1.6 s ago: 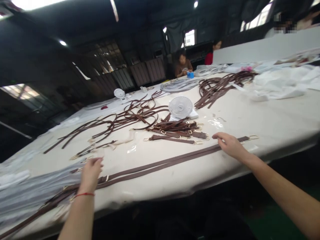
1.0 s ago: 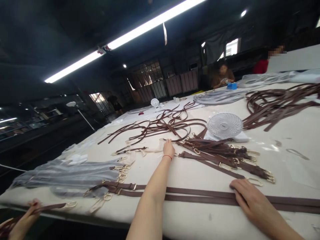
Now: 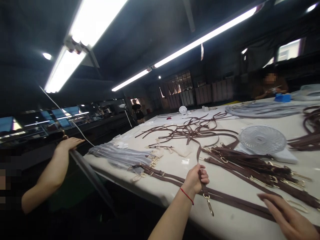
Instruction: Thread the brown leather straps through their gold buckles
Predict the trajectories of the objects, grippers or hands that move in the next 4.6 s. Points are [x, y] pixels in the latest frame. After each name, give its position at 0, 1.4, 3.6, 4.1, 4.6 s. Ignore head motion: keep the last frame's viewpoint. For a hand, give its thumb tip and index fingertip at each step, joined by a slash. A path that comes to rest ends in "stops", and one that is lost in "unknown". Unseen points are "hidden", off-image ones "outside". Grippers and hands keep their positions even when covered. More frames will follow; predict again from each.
long brown leather strap with gold hook: [198, 153] outside hidden hidden outside
short brown strap with gold buckle: hidden hidden [211, 193] [218, 203] [216, 210]
left hand: [200, 162]/[203, 167] [212, 180]/[217, 185] [228, 203]/[229, 200] [222, 199]/[227, 203] [190, 176]/[190, 174]

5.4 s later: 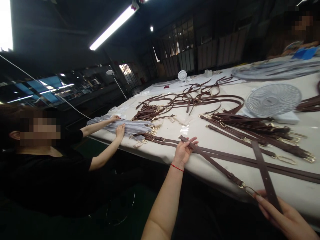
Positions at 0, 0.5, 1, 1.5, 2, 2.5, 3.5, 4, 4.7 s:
long brown leather strap with gold hook: [274, 202] [306, 214] [247, 125] [247, 166] [264, 181] [265, 184] [285, 220] [282, 214] [263, 197]
short brown strap with gold buckle: [216, 165] [218, 151] [204, 136] [215, 151] [219, 151] [208, 124] [218, 146] stops
left hand: [191, 142]/[189, 139] [187, 139]/[186, 139] [190, 149]/[188, 151] [210, 160]/[213, 157] [220, 157]/[227, 157] [212, 120]/[207, 123] [228, 156]/[227, 155] [232, 157]/[230, 157] [237, 163]/[236, 162]
right hand: [257, 197]/[255, 195] [273, 163]/[274, 167] [232, 114]/[234, 113] [234, 155]/[233, 161] [254, 172]/[246, 175] [256, 176]/[246, 179] [278, 212]/[263, 202] [276, 209]/[264, 206] [257, 193]/[254, 198]

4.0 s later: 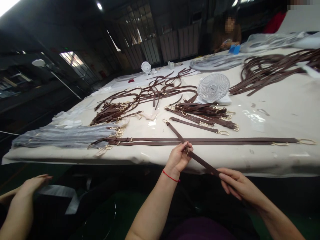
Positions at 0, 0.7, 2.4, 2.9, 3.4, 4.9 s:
long brown leather strap with gold hook: [222, 177] [209, 170] [193, 152] [201, 155] [197, 165] hidden
left hand: [188, 143]/[187, 144] [191, 148]/[191, 147] [202, 153]/[198, 149] unknown
right hand: [219, 175]/[213, 175] [205, 168]/[205, 173] [187, 146]/[189, 147] [199, 148]/[203, 155] [203, 165]/[209, 172] unknown

